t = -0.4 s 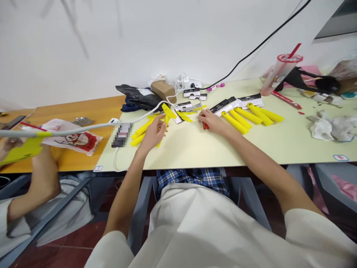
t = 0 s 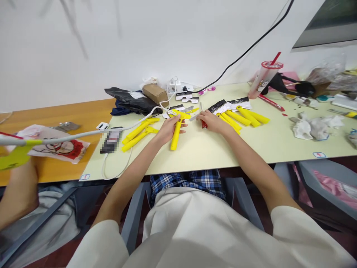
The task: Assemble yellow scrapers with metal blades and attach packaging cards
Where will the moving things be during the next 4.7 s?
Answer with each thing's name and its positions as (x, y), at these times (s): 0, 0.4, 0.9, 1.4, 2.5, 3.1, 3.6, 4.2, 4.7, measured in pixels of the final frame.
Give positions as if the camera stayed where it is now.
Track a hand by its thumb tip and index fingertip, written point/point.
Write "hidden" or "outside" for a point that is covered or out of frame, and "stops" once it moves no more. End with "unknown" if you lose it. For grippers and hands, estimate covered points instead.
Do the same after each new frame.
yellow scraper handle: (177, 130) (176, 134) (177, 135) (176, 134) (178, 135) (176, 135) (172, 131) (167, 127) (169, 128)
metal scraper blade: (194, 117) (192, 116) (174, 115) (170, 110) (179, 113) (175, 114) (166, 110) hidden hidden
left hand: (182, 115)/(182, 118) (178, 121)/(178, 115) (178, 118)/(180, 116) (173, 113)/(176, 115) (185, 121)/(185, 118) (182, 118)/(181, 118) (168, 114)/(165, 116) (155, 111)/(154, 116) (160, 110)/(158, 116)
right hand: (206, 123)/(197, 121) (208, 117)/(202, 116) (196, 121)/(195, 117) (190, 106)/(194, 107) (184, 116)/(187, 117) (189, 109)/(188, 114) (184, 112)/(183, 109) (177, 121)/(177, 122) (181, 123)/(181, 123)

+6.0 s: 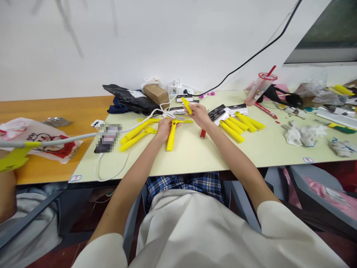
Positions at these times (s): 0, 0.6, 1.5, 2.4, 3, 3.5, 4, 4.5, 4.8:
yellow scraper handle: (172, 134) (174, 136) (176, 137) (177, 136) (179, 135) (177, 133) (179, 118) (182, 128) (182, 128)
metal scraper blade: hidden hidden hidden hidden hidden hidden (181, 97) (177, 107) (177, 107)
yellow plastic clamp plate: (187, 106) (191, 103) (186, 123) (188, 121) (188, 121) (184, 118) (180, 101) (181, 110) (176, 111)
left hand: (175, 116)/(171, 116) (180, 117)/(179, 117) (182, 117)/(181, 118) (183, 116)/(182, 118) (183, 116)/(183, 117) (179, 112)/(179, 109) (170, 106)/(178, 107) (176, 111)/(175, 112) (175, 111)/(173, 113)
right hand: (188, 103)/(193, 107) (189, 104)/(193, 103) (181, 118)/(182, 119) (179, 116)/(182, 117) (182, 115)/(183, 116) (180, 111)/(183, 113) (187, 103)/(187, 102) (184, 110)/(183, 106) (189, 101)/(187, 105)

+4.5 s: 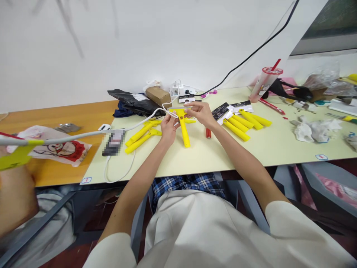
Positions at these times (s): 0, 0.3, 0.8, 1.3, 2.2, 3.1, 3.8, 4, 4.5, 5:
metal scraper blade: (177, 108) (178, 108) (187, 114) (188, 113) hidden hidden hidden hidden hidden hidden
yellow plastic clamp plate: (178, 112) (179, 112) (174, 112) (185, 118) (182, 118) (181, 115) (182, 116) (183, 116) (184, 119) (185, 120)
left hand: (177, 111)/(176, 113) (176, 112)/(175, 114) (170, 111)/(169, 114) (181, 116)/(179, 119) (180, 115)/(177, 118) (177, 113)/(174, 116) (178, 114)/(176, 116) (179, 114)/(177, 117) (182, 117)/(181, 119) (183, 117)/(183, 119)
right hand: (184, 110)/(183, 107) (189, 101)/(188, 105) (195, 119)/(194, 118) (196, 111)/(195, 112) (185, 117)/(187, 114) (199, 116)/(199, 114) (200, 113)/(199, 114) (199, 110)/(197, 111) (185, 115)/(182, 117) (183, 117)/(183, 117)

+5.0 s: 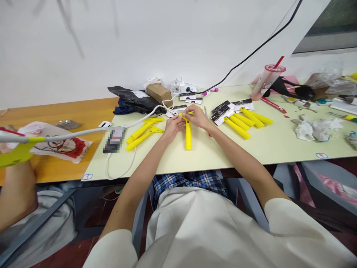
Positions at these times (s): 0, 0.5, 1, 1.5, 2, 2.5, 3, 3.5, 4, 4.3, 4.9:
yellow scraper handle: (188, 132) (188, 131) (185, 129) (187, 130) (182, 128) (183, 126) (180, 127) (174, 123) (175, 124) (179, 126) (180, 128)
metal scraper blade: hidden (188, 112) (191, 111) (193, 110) (194, 110) (196, 109) (193, 110) (188, 110) (190, 110) (191, 109) (185, 111)
yellow plastic clamp plate: (186, 118) (188, 116) (188, 115) (190, 115) (188, 116) (187, 109) (185, 108) (172, 108) (174, 108) (182, 111) (183, 113)
left hand: (184, 115)/(184, 116) (183, 113)/(184, 116) (190, 120)/(186, 111) (195, 127)/(196, 118) (191, 121)/(188, 114) (186, 119)/(181, 113) (183, 119)/(177, 111) (174, 115)/(169, 109) (175, 115)/(170, 110) (181, 118)/(175, 113) (185, 120)/(179, 114)
right hand: (184, 114)/(184, 115) (186, 107)/(189, 110) (188, 112)/(191, 114) (190, 111)/(192, 110) (191, 106)/(187, 114) (201, 98)/(195, 103) (200, 101)/(196, 104) (196, 113)/(194, 113) (198, 113)/(197, 112) (198, 103)/(197, 104) (188, 114)/(190, 113)

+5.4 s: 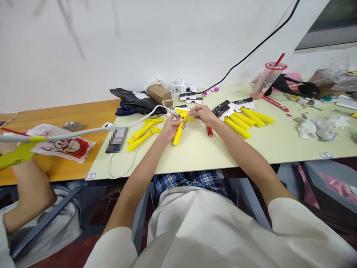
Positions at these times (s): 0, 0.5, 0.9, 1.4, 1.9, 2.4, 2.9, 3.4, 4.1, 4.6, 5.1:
red-handled screwdriver: (209, 129) (209, 129) (209, 129) (203, 125) (191, 67) (191, 81) (190, 82) (190, 85) stops
right hand: (186, 115)/(191, 112) (187, 114)/(190, 109) (187, 112)/(190, 107) (209, 134)/(206, 136) (187, 67)/(194, 26) (183, 83)/(182, 58) (183, 85)/(182, 62) (182, 90)/(183, 69) (184, 89)/(183, 73) (185, 92)/(187, 77) (185, 92)/(183, 72)

